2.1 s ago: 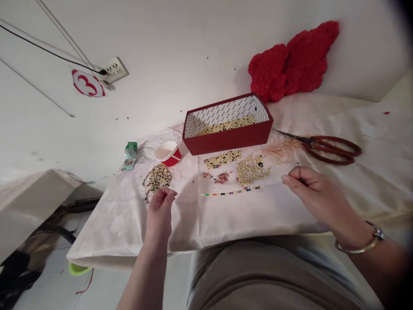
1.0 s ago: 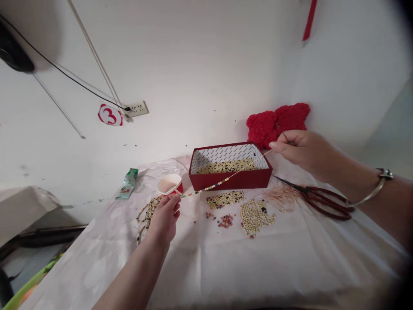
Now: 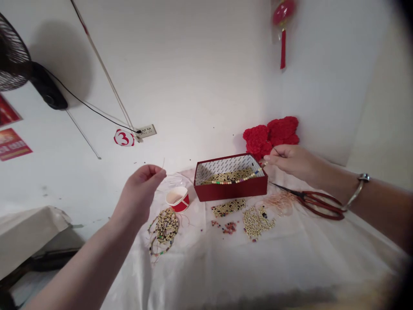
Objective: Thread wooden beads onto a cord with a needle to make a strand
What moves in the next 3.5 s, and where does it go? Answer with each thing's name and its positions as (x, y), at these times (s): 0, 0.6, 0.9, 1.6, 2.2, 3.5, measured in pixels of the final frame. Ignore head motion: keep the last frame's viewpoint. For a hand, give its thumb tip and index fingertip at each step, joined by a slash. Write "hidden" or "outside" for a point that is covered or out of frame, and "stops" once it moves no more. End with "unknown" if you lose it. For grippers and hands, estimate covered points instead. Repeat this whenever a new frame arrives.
cord strung with colored beads: (234, 182) (203, 193) (185, 189) (225, 174) (227, 170) (198, 204)
thin metal needle: hidden (261, 118) (262, 153) (272, 142) (260, 119) hidden
left hand: (167, 173)/(163, 177) (176, 193)/(172, 199) (158, 168)/(154, 172) (138, 178)/(133, 183) (143, 193)/(139, 198) (146, 193)/(141, 197)

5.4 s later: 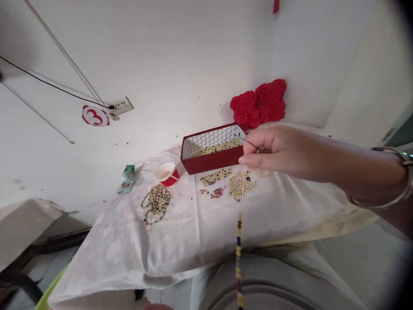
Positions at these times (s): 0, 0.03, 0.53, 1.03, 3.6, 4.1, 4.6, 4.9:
cord strung with colored beads: (239, 258) (243, 259) (234, 264) (237, 259) (230, 209) (228, 211) (228, 210) (225, 208)
thin metal needle: (249, 142) (249, 144) (241, 158) (234, 168) hidden hidden hidden hidden
right hand: (237, 162)/(258, 165) (237, 163)/(257, 166) (235, 175)/(252, 179) (229, 183)/(243, 188) unknown

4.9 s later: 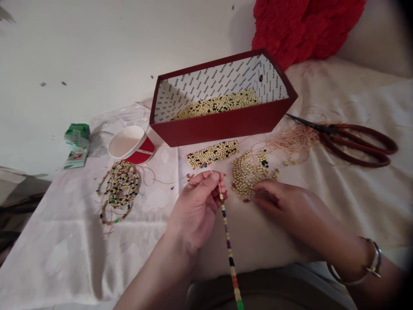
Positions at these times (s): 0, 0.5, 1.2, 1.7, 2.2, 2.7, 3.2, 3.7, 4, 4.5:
cord strung with colored beads: (230, 252) (238, 265) (230, 256) (228, 253) (226, 255) (225, 258) (227, 259) (230, 262) (231, 260) (240, 266)
thin metal needle: hidden (276, 188) (256, 181) (259, 191) hidden hidden hidden hidden (259, 190) hidden
left hand: (221, 172)/(220, 180) (231, 177)/(228, 183) (218, 172)/(218, 179) (208, 170)/(209, 177) (206, 168)/(207, 174) (206, 170)/(206, 175) (209, 170)/(210, 174) (212, 171)/(214, 178) (211, 171)/(213, 178) (213, 176)/(211, 184)
right hand: (257, 197)/(254, 196) (258, 187)/(255, 188) (239, 181)/(237, 182) (245, 188)/(239, 188) (248, 203)/(247, 203) (247, 204)/(248, 206) (247, 202)/(248, 204) (248, 201)/(250, 202) (253, 194)/(251, 191) (306, 156)/(305, 165)

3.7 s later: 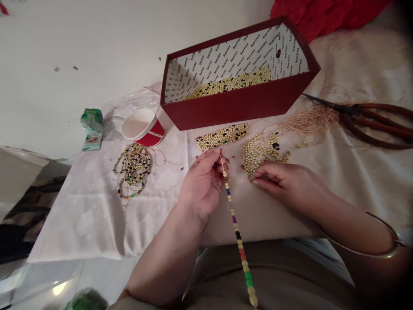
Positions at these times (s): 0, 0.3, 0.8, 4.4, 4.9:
cord strung with colored beads: (236, 227) (237, 226) (246, 227) hidden (225, 193)
right hand: (255, 181)/(257, 182) (260, 173)/(258, 171) (321, 133)/(319, 142) (305, 144)/(306, 152) (305, 149)/(306, 154)

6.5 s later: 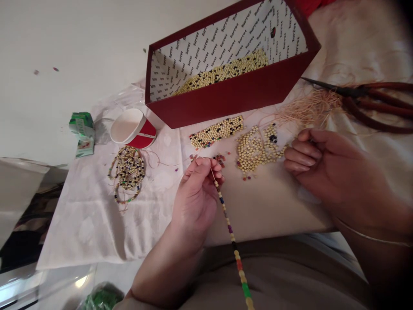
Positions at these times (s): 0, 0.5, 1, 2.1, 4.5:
cord strung with colored beads: (232, 238) (235, 231) (240, 231) (221, 218) (226, 192)
thin metal needle: hidden hidden hidden (260, 143) (267, 137)
left hand: (209, 158)/(210, 166) (210, 158)/(211, 165) (219, 161)/(219, 173) (205, 164)/(207, 180) (217, 171)/(219, 186)
right hand: (300, 136)/(307, 143) (297, 137)/(300, 146) (253, 177)/(255, 178) (247, 143)/(245, 146) (255, 143)/(254, 144)

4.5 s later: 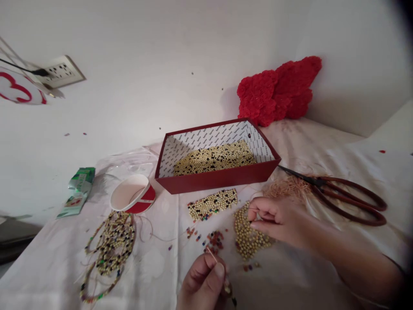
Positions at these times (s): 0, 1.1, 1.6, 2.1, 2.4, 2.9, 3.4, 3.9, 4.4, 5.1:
cord strung with colored beads: (232, 297) outside outside outside outside outside outside outside outside outside
thin metal needle: (265, 220) (251, 267) (243, 266) (236, 265) (265, 256) (276, 251) (272, 280) (273, 288) (267, 294) (259, 271)
left hand: (221, 264)/(223, 283) (234, 269)/(231, 273) (226, 264)/(226, 268) (224, 264)/(225, 270) (223, 261)/(223, 270) (223, 260)/(223, 272) (224, 261)/(224, 271) (224, 261)/(224, 270) (226, 262)/(222, 269) (222, 258)/(225, 269)
right hand: (254, 224)/(254, 226) (236, 274)/(245, 282) (241, 244)/(243, 265) (236, 257)/(253, 269) (239, 252)/(256, 265) (255, 251)/(238, 258) (249, 271)/(238, 283) (247, 278)/(234, 287) (240, 279)/(220, 283) (233, 266)/(232, 275)

